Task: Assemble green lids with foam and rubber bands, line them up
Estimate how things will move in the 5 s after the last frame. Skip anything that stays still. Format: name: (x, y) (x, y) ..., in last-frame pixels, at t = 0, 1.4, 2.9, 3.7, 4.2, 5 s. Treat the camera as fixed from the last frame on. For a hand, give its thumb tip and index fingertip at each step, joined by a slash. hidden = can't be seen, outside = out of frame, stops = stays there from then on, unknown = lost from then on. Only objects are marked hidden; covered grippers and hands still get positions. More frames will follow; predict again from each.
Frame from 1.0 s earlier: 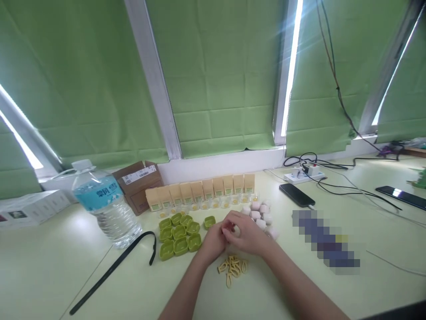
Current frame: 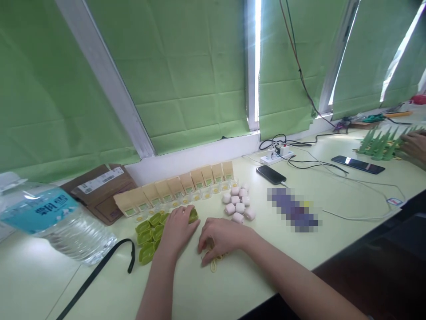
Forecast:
green plastic lid: (193, 215) (210, 212) (204, 209) (207, 208) stops
left hand: (196, 219)/(195, 209) (217, 214)/(213, 202) (209, 213)/(205, 202) (212, 214)/(210, 199) stops
right hand: (204, 267)/(200, 255) (212, 200)/(205, 198) (211, 211)/(207, 208) (213, 209)/(209, 207) (213, 208)/(208, 207) (214, 209)/(208, 211)

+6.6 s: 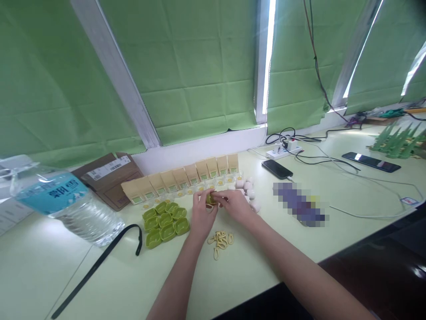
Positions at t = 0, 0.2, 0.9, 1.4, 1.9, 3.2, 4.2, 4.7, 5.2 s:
right hand: (216, 197)/(210, 200) (217, 195)/(212, 193) (215, 197)/(213, 188) (215, 198)/(213, 190) (215, 199)/(214, 190) (219, 197)/(215, 192) (218, 199)/(214, 192) (217, 202)/(213, 194) (217, 202)/(213, 195)

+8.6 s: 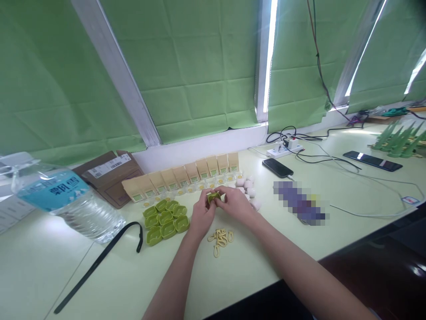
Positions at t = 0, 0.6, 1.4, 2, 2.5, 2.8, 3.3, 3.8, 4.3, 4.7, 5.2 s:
right hand: (217, 199)/(213, 194) (217, 199)/(213, 195) (217, 200)/(214, 195) (217, 200)/(215, 196) (217, 200)/(216, 197) (218, 201)/(217, 197) (217, 199)/(214, 195) (217, 198)/(214, 195) (218, 197)/(213, 192) (232, 184)/(226, 182) (228, 189)/(224, 187)

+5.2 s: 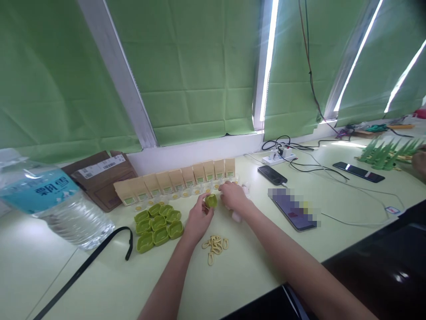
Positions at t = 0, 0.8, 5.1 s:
green plastic lid: (211, 202) (205, 200) (202, 209)
white foam piece: hidden (212, 197) (205, 203)
left hand: (213, 208)/(211, 195) (212, 204)/(206, 193) (200, 196)/(206, 202)
right hand: (225, 195)/(220, 193) (212, 201)/(208, 196) unknown

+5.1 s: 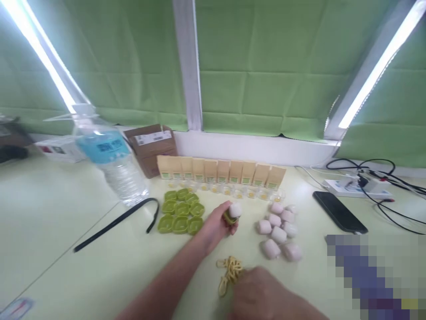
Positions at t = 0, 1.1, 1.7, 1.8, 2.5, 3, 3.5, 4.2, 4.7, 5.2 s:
green plastic lid: (230, 217) (241, 213) (241, 212) (241, 211) (240, 209) (238, 224) (239, 228) stops
white foam piece: (235, 211) (250, 210) (249, 211) (248, 212) (247, 214) (243, 216) (243, 221) stops
left hand: (232, 201)/(236, 210) (243, 214)/(240, 206) (239, 211)/(239, 202) (239, 211)/(238, 201) (240, 213)/(239, 203) (237, 214)/(245, 207) (239, 216)/(244, 213) (241, 218)/(242, 214) (241, 214)/(241, 213) (241, 214)/(239, 213)

